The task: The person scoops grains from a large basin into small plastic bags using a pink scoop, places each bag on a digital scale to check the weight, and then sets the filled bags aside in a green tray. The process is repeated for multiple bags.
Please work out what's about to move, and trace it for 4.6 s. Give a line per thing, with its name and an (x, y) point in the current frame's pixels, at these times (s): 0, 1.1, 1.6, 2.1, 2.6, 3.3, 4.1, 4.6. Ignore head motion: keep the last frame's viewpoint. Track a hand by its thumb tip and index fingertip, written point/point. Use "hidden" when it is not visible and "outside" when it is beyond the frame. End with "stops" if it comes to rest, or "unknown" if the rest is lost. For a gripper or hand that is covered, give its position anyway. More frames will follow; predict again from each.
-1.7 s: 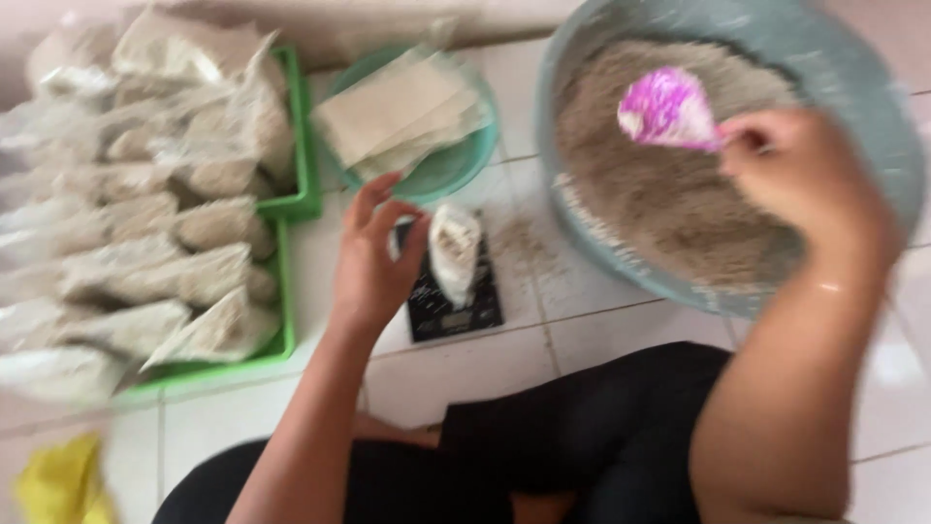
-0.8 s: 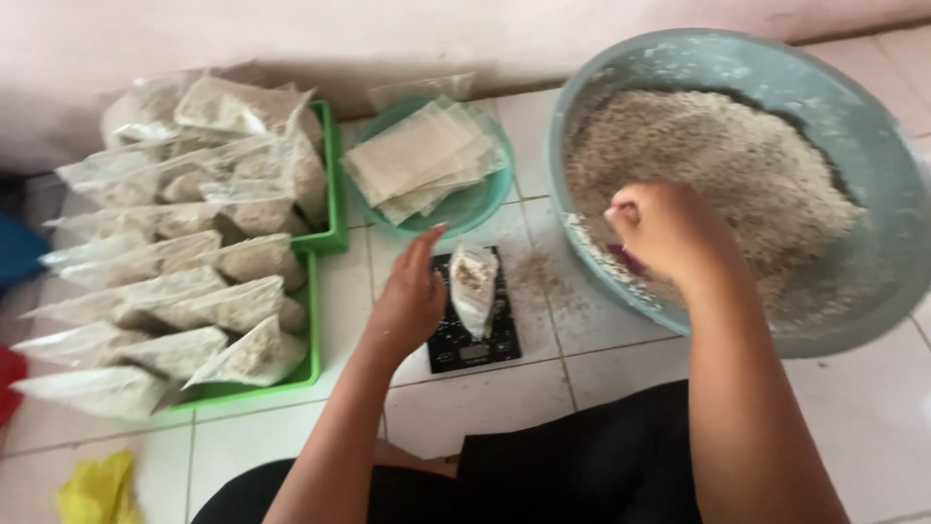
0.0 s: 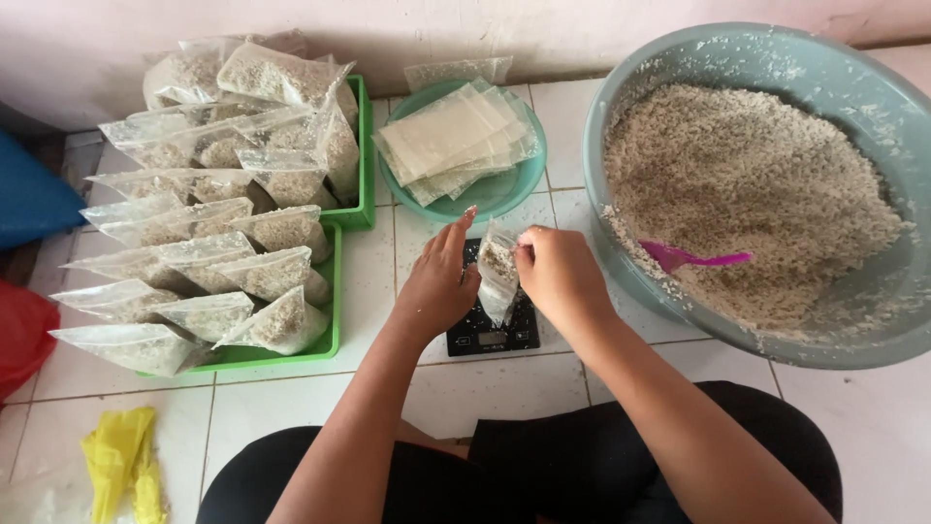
left hand: (473, 271)/(473, 212) (462, 274)/(474, 212) (486, 294)/(487, 233) (486, 286)/(486, 256) (480, 288)/(464, 240) (490, 253)/(457, 251) (481, 248)/(474, 238) (474, 239)/(461, 233)
right hand: (514, 253)/(518, 253) (504, 303)/(506, 272) (550, 282)/(536, 266) (522, 287)/(512, 262) (517, 271)/(513, 269) (505, 266)/(521, 273) (517, 256)/(527, 265) (510, 258)/(529, 269)

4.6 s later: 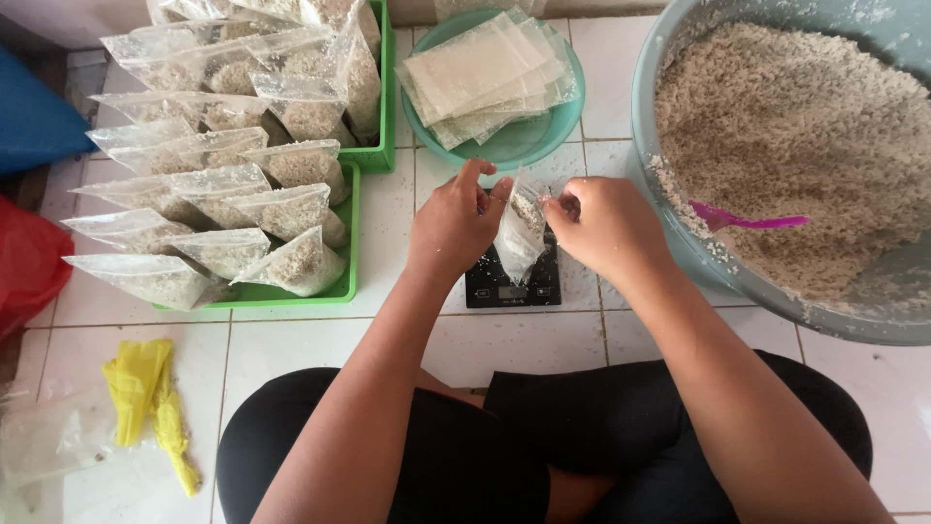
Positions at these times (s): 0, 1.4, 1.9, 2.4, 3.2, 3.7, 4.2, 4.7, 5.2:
small plastic bag of grains: (521, 233) (527, 246) (528, 245) (531, 245) (502, 227) (376, 184) (383, 186) (378, 179) (378, 179)
left hand: (508, 185)/(493, 178) (517, 230)/(508, 224) (519, 226)/(510, 223) (511, 229)/(503, 226) (493, 204)/(482, 212) (358, 184)/(358, 197) (367, 160)/(342, 138) (472, 180)/(451, 141) (480, 124)/(448, 42)
right hand: (547, 207)/(565, 221) (554, 232)/(557, 228) (549, 220)/(547, 224) (560, 222)/(567, 223) (650, 169)/(668, 134) (637, 177)/(656, 144) (673, 194)/(694, 226) (663, 204)/(685, 215) (658, 211)/(696, 221)

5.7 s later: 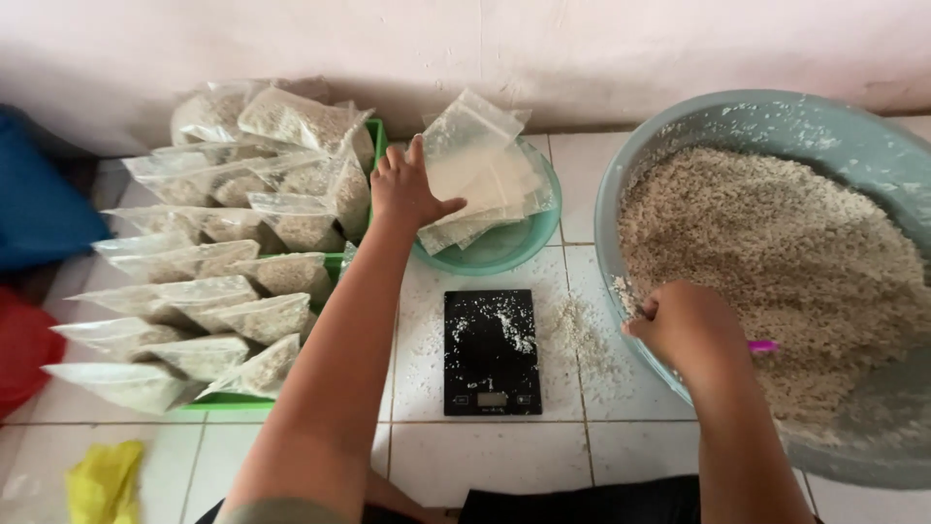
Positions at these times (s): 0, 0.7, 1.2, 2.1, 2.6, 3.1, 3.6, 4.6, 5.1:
small clear zip bag: (463, 146) (570, 316) (546, 291) (521, 329) (526, 336) (529, 338) (532, 319) (529, 300) (499, 323)
left hand: (466, 209)/(415, 140) (568, 398)/(504, 300) (560, 368)/(478, 276) (529, 386)/(469, 310) (532, 389)/(469, 314) (530, 393)/(469, 318) (524, 378)/(483, 279) (536, 370)/(474, 274) (552, 367)/(475, 269)
right hand: (638, 331)/(645, 332) (717, 311)/(707, 298) (654, 300)/(687, 281) (663, 293)/(696, 277) (650, 336)/(684, 294) (679, 399)/(719, 329) (633, 294)/(643, 280) (585, 304)/(587, 277) (531, 335)/(529, 312)

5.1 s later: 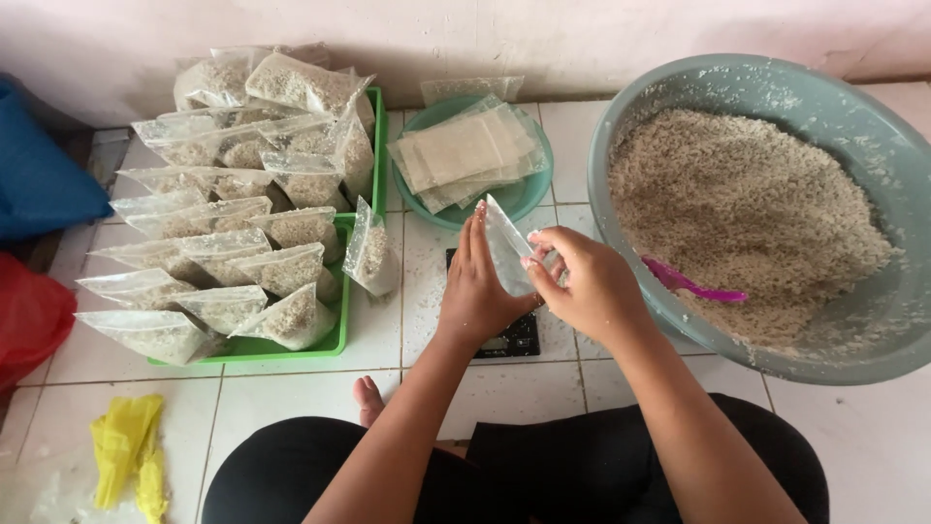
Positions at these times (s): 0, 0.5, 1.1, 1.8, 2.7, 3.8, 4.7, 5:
small clear zip bag: (508, 250) (533, 264) (534, 264) (535, 269) (523, 269) (526, 269) (543, 266) (540, 273)
left hand: (552, 297)/(481, 212) (569, 315)/(510, 213) (560, 312)/(513, 219) (568, 319)/(518, 225) (521, 272)/(518, 277) (518, 289)/(511, 303) (574, 332)/(525, 220) (557, 320)/(526, 231)
right hand: (535, 264)/(532, 244) (555, 260)/(555, 254) (555, 263)/(551, 262) (551, 273)/(552, 270) (545, 280)/(543, 287) (545, 281)/(537, 269) (556, 263)/(556, 252) (565, 266)/(555, 252)

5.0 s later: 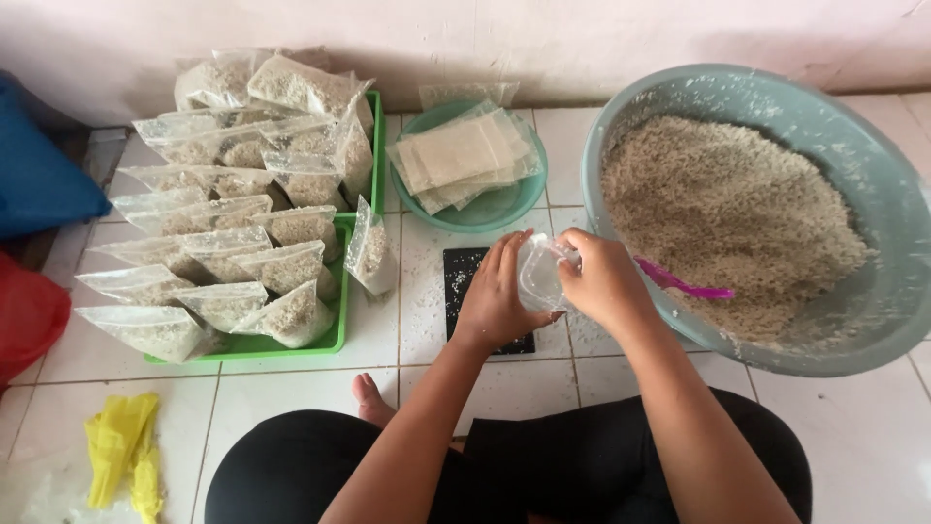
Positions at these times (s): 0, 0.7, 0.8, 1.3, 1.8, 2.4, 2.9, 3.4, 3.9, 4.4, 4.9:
pink plastic scoop: (676, 284) (676, 284) (676, 284) (676, 284) (671, 277) (814, 227) (724, 295) (698, 294) (718, 257) (715, 236) (679, 257)
small clear zip bag: (541, 274) (544, 304) (553, 306) (690, 272) (591, 211) (601, 232) (600, 234) (607, 235) (611, 244) (610, 264) (619, 278)
left hand: (557, 320)/(528, 233) (569, 328)/(533, 262) (578, 334)/(541, 267) (735, 333)/(662, 240) (629, 260)/(582, 170) (617, 282)/(599, 195) (619, 283)/(596, 198) (629, 296)/(608, 192) (635, 285)/(604, 209) (633, 297)/(599, 231) (639, 314)/(605, 240)
right hand: (566, 267)/(556, 253) outside outside outside (685, 285)/(692, 270) (822, 262)/(842, 242) (721, 290)/(747, 292) (714, 288)/(717, 293) (742, 255)/(747, 278) (750, 238)/(741, 250) (710, 254)/(728, 276)

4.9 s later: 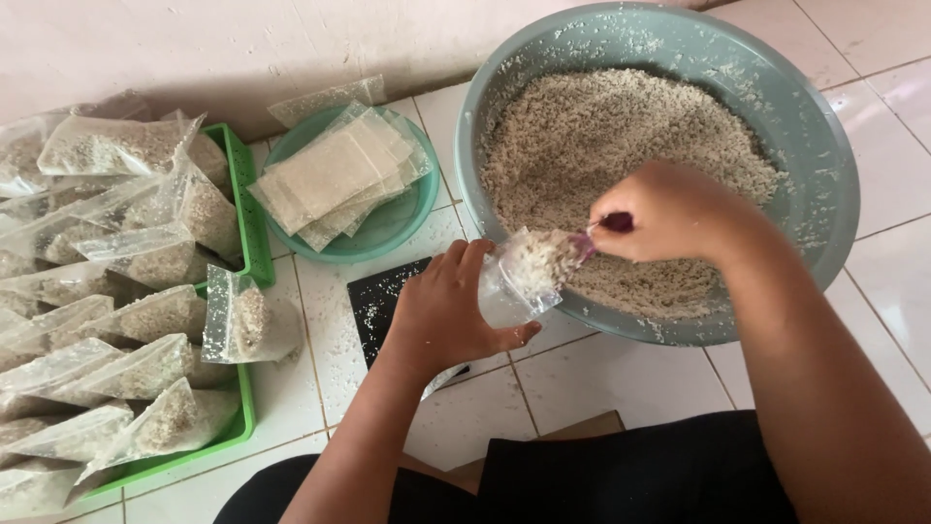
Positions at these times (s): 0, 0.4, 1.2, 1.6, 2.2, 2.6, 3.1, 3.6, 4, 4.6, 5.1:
pink plastic scoop: (573, 247) (531, 253) (643, 207) (600, 243) (618, 210) (597, 199) (544, 246) (517, 171) (745, 99) (631, 188) (642, 209)
small clear zip bag: (512, 291) (509, 269) (487, 242) (486, 245) (501, 269) (509, 276) (515, 272) (491, 244) (471, 225) (486, 239) (497, 258)
left hand: (539, 330)/(490, 249) (543, 311)/(481, 240) (518, 280)/(458, 202) (516, 282)/(460, 207) (527, 303)/(481, 233) (530, 310)/(485, 244) (537, 306)/(485, 243) (519, 274)/(461, 217) (508, 246)/(441, 203) (514, 284)/(465, 204) (521, 295)/(481, 221)
right hand: (601, 239)/(625, 261) (584, 258)/(589, 289) (664, 213)/(679, 222) (600, 247)/(612, 259) (649, 210)/(647, 219) (644, 196)/(640, 212) (577, 237)/(607, 265) (639, 180)/(642, 230) (784, 142)/(784, 139) (633, 197)/(649, 216) (654, 198)/(653, 205)

